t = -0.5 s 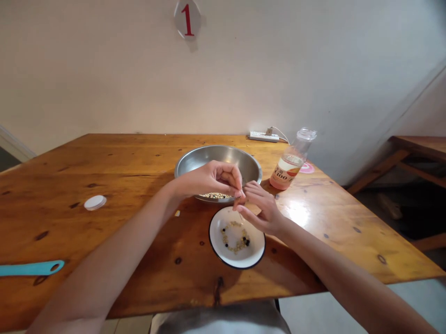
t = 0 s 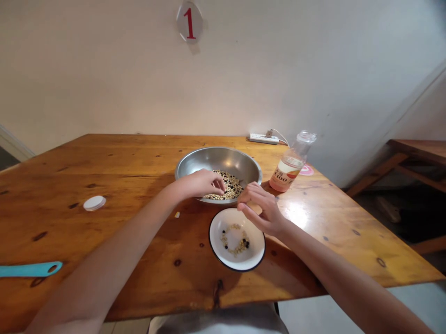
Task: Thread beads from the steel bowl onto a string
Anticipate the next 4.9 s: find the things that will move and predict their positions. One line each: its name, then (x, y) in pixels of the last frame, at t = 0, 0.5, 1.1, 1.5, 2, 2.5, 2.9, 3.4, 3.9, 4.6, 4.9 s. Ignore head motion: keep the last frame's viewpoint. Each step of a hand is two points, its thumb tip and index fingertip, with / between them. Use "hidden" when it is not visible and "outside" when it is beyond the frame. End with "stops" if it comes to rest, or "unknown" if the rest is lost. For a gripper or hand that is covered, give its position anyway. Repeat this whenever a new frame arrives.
small pale bead: hidden hidden (220, 194) (241, 185) (238, 185) (241, 190) (243, 193) (243, 196) hidden hidden hidden
left hand: (224, 194)/(224, 193) (215, 202)/(217, 203) (220, 196)/(222, 196) (240, 189)/(240, 184) (238, 188)/(237, 184) (240, 194)/(241, 190) (243, 194)/(244, 190) (241, 197)/(243, 196) (233, 177)/(231, 176) (228, 172)/(228, 173) (239, 179)/(237, 178)
right hand: (239, 205)/(243, 213) (238, 207)/(241, 215) (239, 205)/(243, 215) (244, 195)/(249, 209) (244, 198)/(250, 212) (243, 198)/(249, 211) (242, 199)/(244, 211) (240, 202)/(239, 207) (239, 206)/(242, 213) (242, 225)/(239, 229) (255, 186)/(254, 191)

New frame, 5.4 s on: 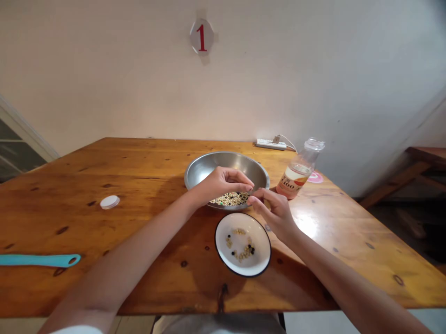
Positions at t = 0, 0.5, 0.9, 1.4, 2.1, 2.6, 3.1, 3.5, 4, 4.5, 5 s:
small pale bead: hidden hidden hidden (230, 191) (236, 180) (239, 183) (246, 187) stops
left hand: (254, 189)/(252, 187) (222, 205)/(225, 201) (220, 204)/(224, 205) (228, 192)/(229, 192) (237, 183)/(237, 181) (240, 187)/(239, 183) (247, 188)/(246, 186) (246, 187)/(248, 186) (249, 187)/(250, 190) (249, 188)/(250, 180) (247, 189)/(249, 190)
right hand: (250, 197)/(251, 206) (250, 198)/(251, 208) (249, 199)/(251, 210) (249, 197)/(252, 209) (248, 197)/(252, 208) (247, 198)/(255, 212) (248, 199)/(260, 212) (248, 199)/(260, 213) (249, 198)/(261, 212) (248, 199)/(256, 214) (249, 199)/(255, 214)

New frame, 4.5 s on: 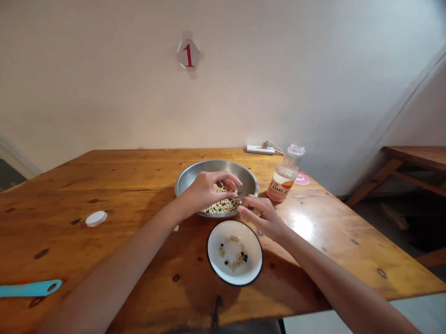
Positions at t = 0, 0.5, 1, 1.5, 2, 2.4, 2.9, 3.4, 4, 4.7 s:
small pale bead: (238, 193) (238, 195) (236, 197) (234, 194) (224, 183) (224, 184) (229, 192) (233, 195) stops
left hand: (238, 196)/(239, 188) (236, 197)/(238, 198) (234, 197)/(235, 200) (232, 196)/(234, 198) (224, 185)/(224, 185) (224, 185)/(225, 186) (227, 192)/(228, 193) (230, 195)/(232, 197) (232, 198)/(237, 191) (231, 199)/(236, 196)
right hand: (237, 207)/(246, 221) (238, 207)/(245, 221) (239, 203)/(238, 218) (236, 211)/(239, 222) (232, 226)/(241, 233) (225, 251)/(239, 254) (234, 237)/(245, 247) (240, 205)/(242, 209) (240, 207)/(242, 215) (240, 208)/(242, 215)

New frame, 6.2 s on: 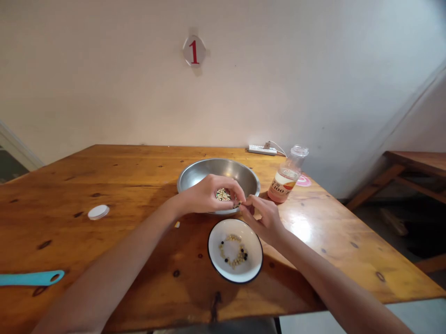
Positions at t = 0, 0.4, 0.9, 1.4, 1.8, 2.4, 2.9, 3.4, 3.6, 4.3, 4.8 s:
small pale bead: hidden hidden hidden hidden hidden hidden hidden hidden hidden (226, 207) (231, 193)
left hand: (238, 203)/(243, 204) (238, 203)/(243, 203) (239, 205)/(242, 202) (233, 184)/(228, 180) (223, 175)/(220, 171) (234, 186)/(230, 181) (227, 198)/(227, 191) (222, 213)/(222, 211) (220, 214)/(220, 213) (226, 210)/(226, 208) (233, 197)/(226, 190)
right hand: (241, 206)/(244, 213) (240, 207)/(243, 213) (244, 205)/(246, 215) (242, 212)/(246, 222) (234, 243)/(248, 248) (242, 204)/(240, 200) (244, 199)/(245, 206) (241, 202)/(243, 209) (240, 203)/(241, 210) (239, 204)/(241, 211) (246, 201)/(248, 213)

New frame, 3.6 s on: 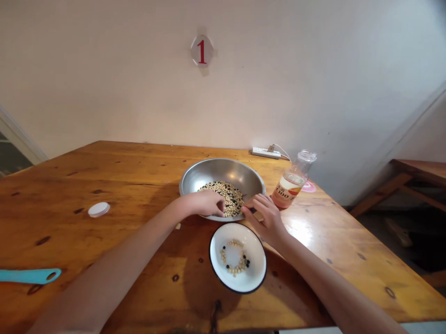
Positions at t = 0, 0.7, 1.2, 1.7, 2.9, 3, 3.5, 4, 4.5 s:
small pale bead: hidden (229, 211) (235, 196) (236, 197) (236, 197) (236, 197) (237, 197) (239, 203) (253, 206)
left hand: (222, 216)/(222, 216) (229, 214)/(228, 211) (237, 201)/(230, 192) (238, 200)/(234, 195) (238, 202)/(234, 194) (239, 202)/(233, 195) (240, 202)/(234, 196) (241, 206)/(235, 202) (256, 209)/(243, 208)
right hand: (244, 207)/(245, 214) (243, 208)/(245, 215) (251, 205)/(252, 218) (252, 206)/(255, 220) (252, 207)/(255, 221) (252, 207)/(255, 221) (252, 207)/(255, 221) (247, 208)/(248, 220) (248, 208)/(249, 207)

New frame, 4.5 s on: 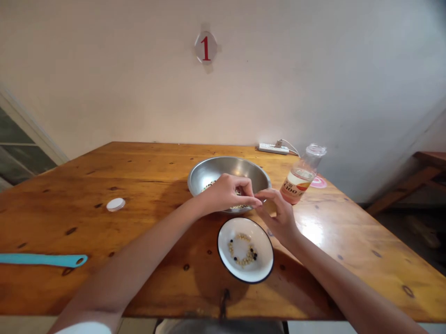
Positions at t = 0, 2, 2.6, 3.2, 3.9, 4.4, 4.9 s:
left hand: (262, 203)/(250, 203) (220, 194)/(212, 203) (233, 183)/(230, 185) (213, 206)/(218, 206) (236, 177)/(236, 175) (242, 179)/(238, 175) (243, 181)/(239, 178)
right hand: (255, 203)/(256, 202) (269, 288)/(254, 263) (249, 186)/(245, 190) (247, 191)/(245, 194) (250, 188)/(250, 193) (251, 188)/(251, 192) (252, 188)/(254, 196)

